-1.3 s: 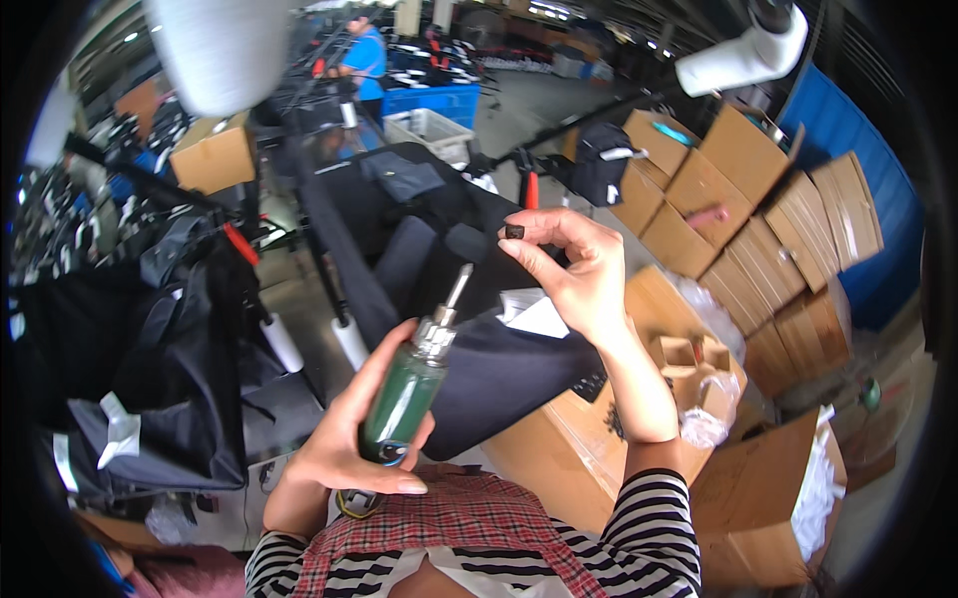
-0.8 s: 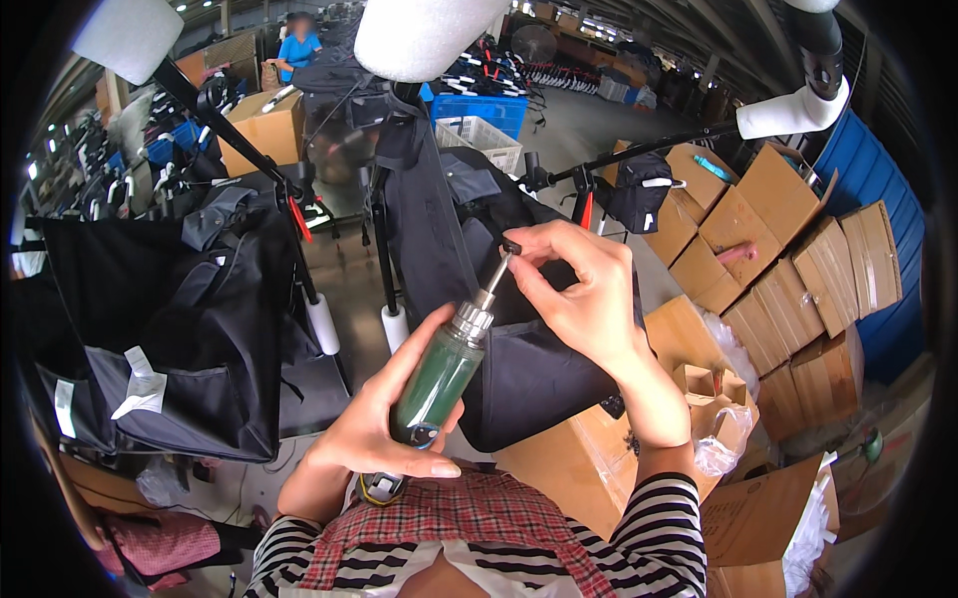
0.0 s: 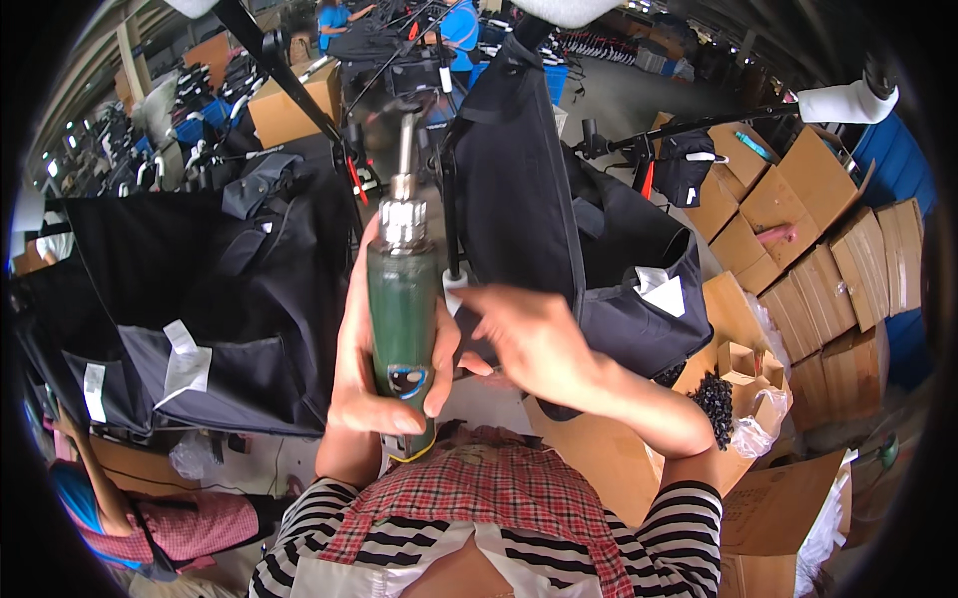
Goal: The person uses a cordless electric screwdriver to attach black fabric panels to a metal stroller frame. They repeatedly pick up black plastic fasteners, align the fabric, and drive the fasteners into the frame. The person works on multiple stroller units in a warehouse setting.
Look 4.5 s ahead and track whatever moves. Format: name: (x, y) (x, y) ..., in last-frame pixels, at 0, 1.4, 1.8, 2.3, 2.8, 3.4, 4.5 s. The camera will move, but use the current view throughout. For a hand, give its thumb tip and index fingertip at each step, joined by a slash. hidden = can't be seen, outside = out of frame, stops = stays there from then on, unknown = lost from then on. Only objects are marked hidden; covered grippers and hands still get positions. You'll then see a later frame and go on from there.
green electric screwdriver: (403, 306) (401, 208) (430, 169) (432, 226) (471, 268) (489, 264) (543, 302)
stroller with black fabric: (554, 247) (578, 223) (584, 230) (583, 218) (581, 214) (592, 213) (710, 207)
black plastic fastener: (410, 105) (329, 35) (364, 44) (403, 56) (467, 117) (472, 113) hidden
left hand: (415, 420)/(389, 223) (456, 245)/(366, 155) (499, 190)/(360, 99) (508, 274)/(378, 154) (530, 322)/(434, 202) (539, 306)/(457, 192) (530, 369)/(551, 268)
right hand: (483, 325)/(458, 297) (472, 120)/(486, 106) (499, 125)/(507, 117) (487, 112)/(483, 83) (490, 115)/(484, 84) (491, 118)/(480, 79) (739, 265)/(731, 257)

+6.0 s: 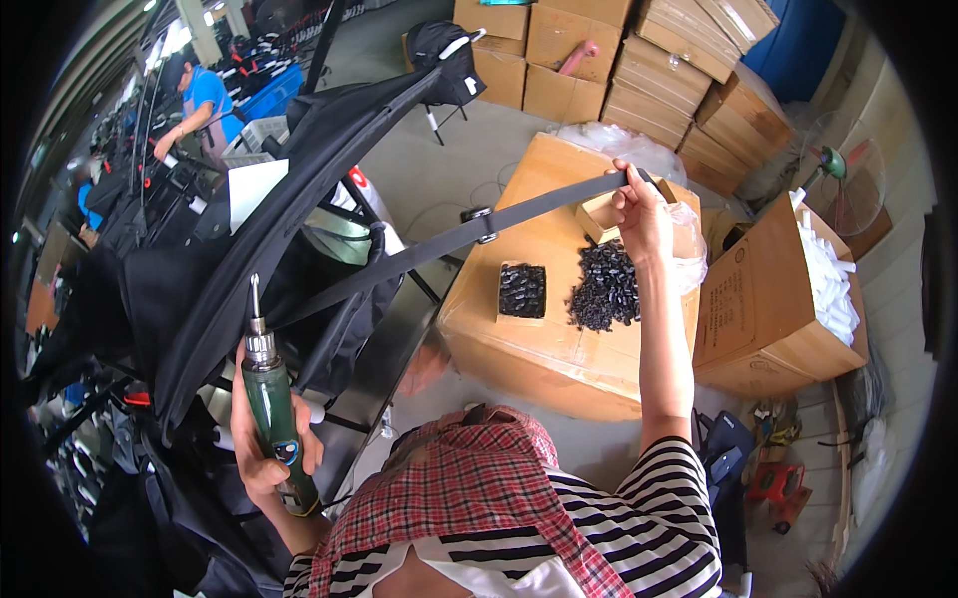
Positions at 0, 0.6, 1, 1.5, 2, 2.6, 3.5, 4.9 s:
green electric screwdriver: (274, 411) (265, 399) (262, 401) (266, 403) (268, 400) (268, 395) (342, 533) (397, 562)
stroller with black fabric: (277, 247) (277, 247) (277, 247) (277, 247) (239, 244) (248, 231) (349, 297) (211, 479)
black strap with buckle: (479, 227) (504, 258) (510, 299) (369, 253) hidden hidden hidden hidden
left hand: (286, 469)/(244, 344) (275, 451)/(237, 336) (275, 454)/(233, 341) (286, 456)/(237, 335) (290, 452)/(237, 332) (291, 448)/(241, 322) (373, 520)/(345, 440) (378, 522)/(360, 507)
right hand: (633, 172)/(617, 165) (733, 177)/(726, 174) (757, 179)/(748, 173) (364, 193)/(370, 205) (327, 174)/(342, 186) (354, 171)/(366, 154) (524, 151)/(528, 148) (196, 366)/(207, 374)

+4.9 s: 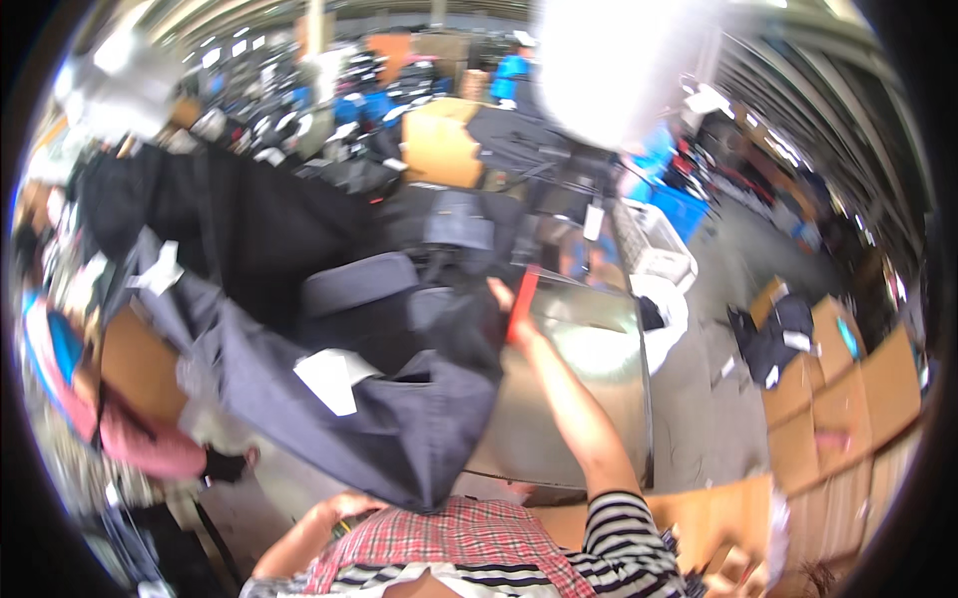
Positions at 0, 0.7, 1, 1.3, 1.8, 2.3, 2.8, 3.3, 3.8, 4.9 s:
green electric screwdriver: (353, 520) (464, 440) (475, 420) (471, 427) (450, 478) (447, 508) (470, 513) (513, 533) (521, 532) (557, 471)
stroller with black fabric: (382, 321) (329, 296) stops
stroller with black fabric: (531, 157) (531, 157) (534, 155) (560, 170) (598, 258) (619, 307) (623, 345) stops
black plastic fastener: hidden hidden hidden hidden hidden hidden hidden hidden (664, 557) (630, 397)
left hand: (401, 505)/(399, 476) (481, 439)/(463, 424) (491, 416)/(467, 414) (481, 428)/(466, 423) (462, 489)/(461, 467) (460, 521)/(461, 496) (475, 524)/(477, 504) (523, 536)/(519, 524) (531, 535)/(525, 528) (555, 528)/(579, 426)
right hand: (495, 289)/(486, 300) (578, 231)/(574, 242) (597, 174)/(603, 183) (596, 216)/(597, 230) (539, 349)/(558, 347) (524, 414)/(546, 415) (615, 501)/(635, 485) (672, 552)/(676, 550) (659, 560)/(666, 558) (629, 403)/(635, 390)

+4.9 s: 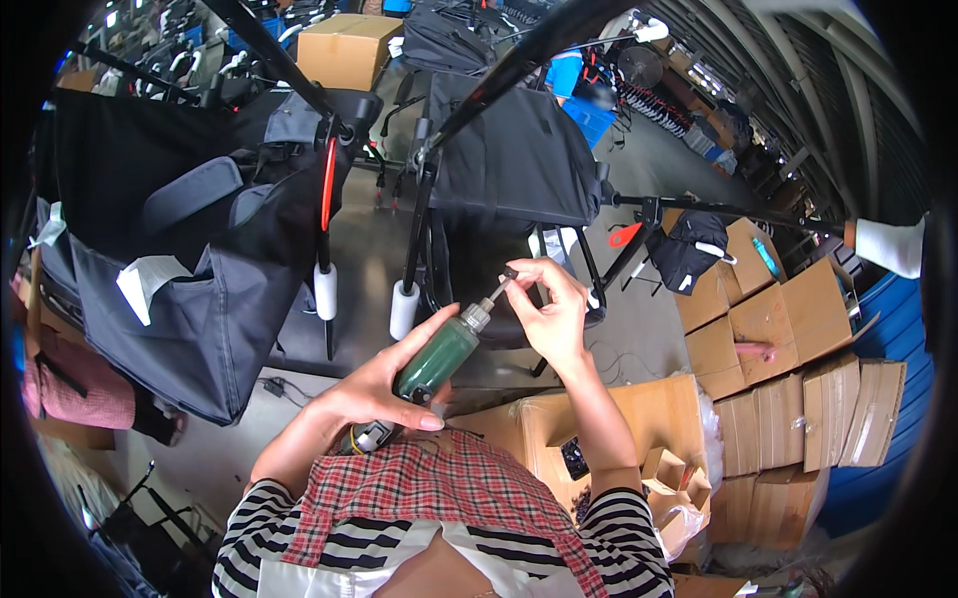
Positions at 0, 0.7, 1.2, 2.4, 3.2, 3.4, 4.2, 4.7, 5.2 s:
green electric screwdriver: (433, 363) (345, 332) (353, 265) (359, 261) (358, 335) (347, 329) (337, 303) (337, 297) (368, 339)
stroller with black fabric: (501, 179) (501, 179) (501, 179) (534, 152) (524, 273) (522, 244) (509, 250) (523, 263) (524, 267)
black plastic fastener: (509, 275) (430, 220) (379, 142) (362, 110) (391, 131) (390, 137) (374, 113) (366, 100) (490, 116)
left hand: (441, 432)/(453, 310) (299, 395)/(387, 274) (363, 316)/(357, 207) (385, 308)/(350, 189) (392, 438)/(356, 233) (380, 433)/(359, 232) (366, 388)/(337, 212) (354, 383)/(325, 199) (365, 475)/(387, 215)
right hand: (510, 283)/(513, 266) (483, 184)/(492, 173) (460, 228)/(465, 249) (587, 40)/outside (597, 250)/(594, 234) (662, 111)/(653, 104) (608, 112)/(610, 98) (489, 132)/(506, 61) (540, 95)/(537, 51)

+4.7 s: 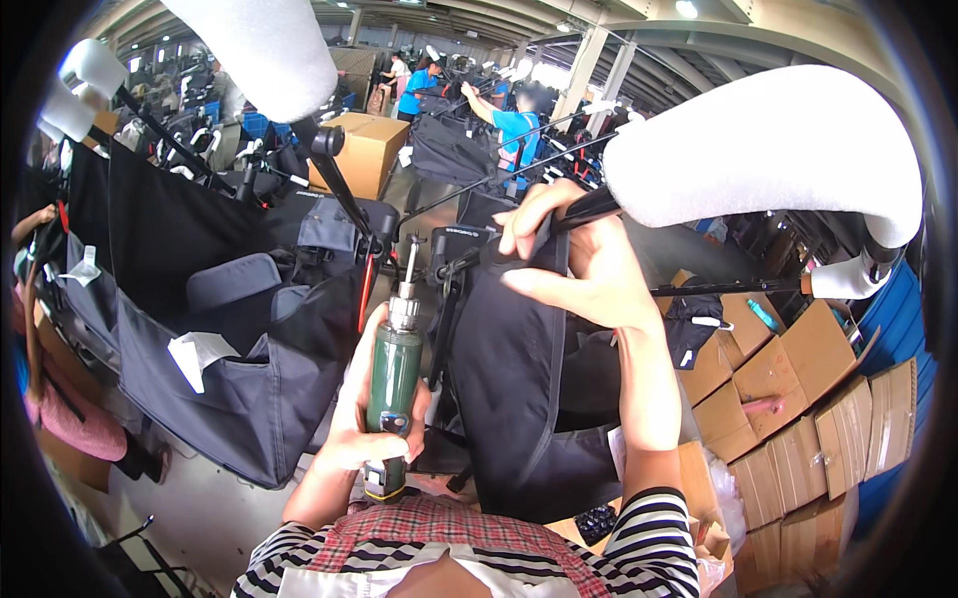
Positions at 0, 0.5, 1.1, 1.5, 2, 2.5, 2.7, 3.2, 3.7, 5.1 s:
green electric screwdriver: (394, 386) (429, 412) (466, 406) (479, 409) (487, 478) (503, 469) (497, 470) (502, 473) (529, 476) (419, 409)
stroller with black fabric: (531, 359) (532, 362) (546, 363) (554, 371) (540, 391) stops
black plastic fastener: (415, 238) (509, 261) (538, 248) (539, 241) hidden hidden hidden hidden hidden hidden
black plastic fastener: hidden hidden hidden hidden hidden hidden hidden hidden (672, 445) (487, 231)
left hand: (411, 447)/(378, 310) (429, 506)/(435, 326) (494, 483)/(467, 318) (499, 481)/(483, 318) (426, 531)/(531, 493) (479, 526)/(522, 427) (480, 531)/(516, 421) (484, 538)/(515, 408) (504, 548)/(549, 426) (385, 497)/(446, 329)
right hand: (508, 271)/(519, 224) (540, 241)/(538, 210) (560, 248)/(543, 212) (548, 246)/(541, 211) (679, 379)/(682, 367) (605, 523)/(610, 519) (597, 524)/(600, 519) (589, 524)/(591, 518) (670, 447)/(678, 444) (457, 469)/(448, 434)

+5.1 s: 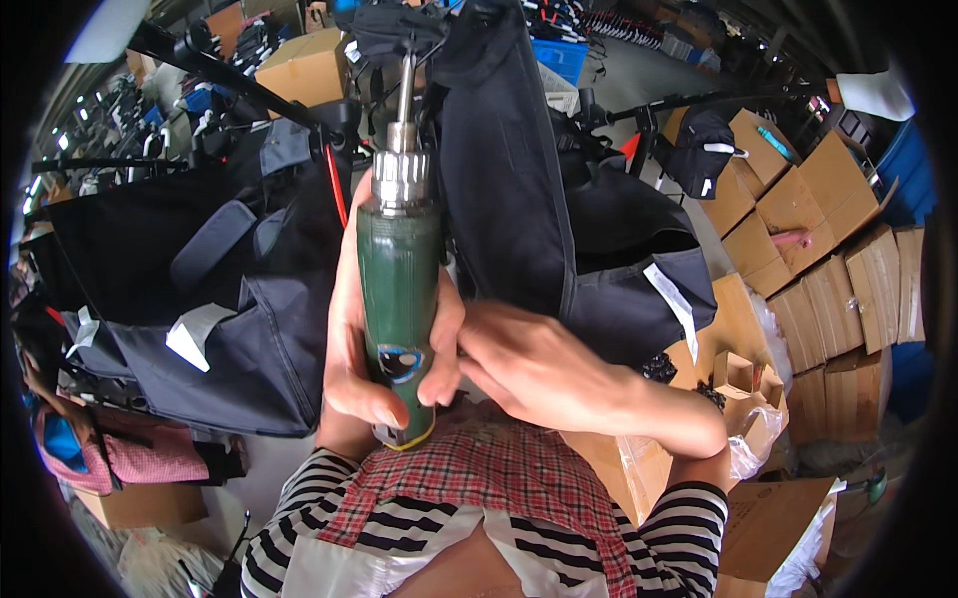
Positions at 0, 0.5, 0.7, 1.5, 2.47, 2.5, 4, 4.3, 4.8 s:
green electric screwdriver: (400, 292) (376, 298) (380, 281) (358, 200) (391, 144) (390, 143) (465, 253) (463, 256) (446, 400)
stroller with black fabric: (554, 217) (554, 217) (539, 225) (547, 184) (560, 214) (559, 214) (559, 201) (575, 212) (581, 221)
black plastic fastener: (410, 48) (359, 119) (355, 112) (287, 19) outside outside (449, 78) (446, 76) hidden
left hand: (395, 416)/(406, 184) (398, 383)/(341, 211) (409, 355)/(342, 205) (401, 240)/(308, 134) (457, 158)/(316, 72) (457, 164)/(317, 75) (521, 296)/(430, 173) (513, 295)/(430, 166) (471, 418)/(472, 364)
right hand: (480, 350)/(456, 312) (447, 159)/(449, 142) (502, 90)/(511, 79) (427, 118)/(392, 77) (461, 58)/outside (457, 65)/(466, 15) (464, 85)/(447, 57) (464, 87)/(450, 48) (692, 219)/(687, 193)

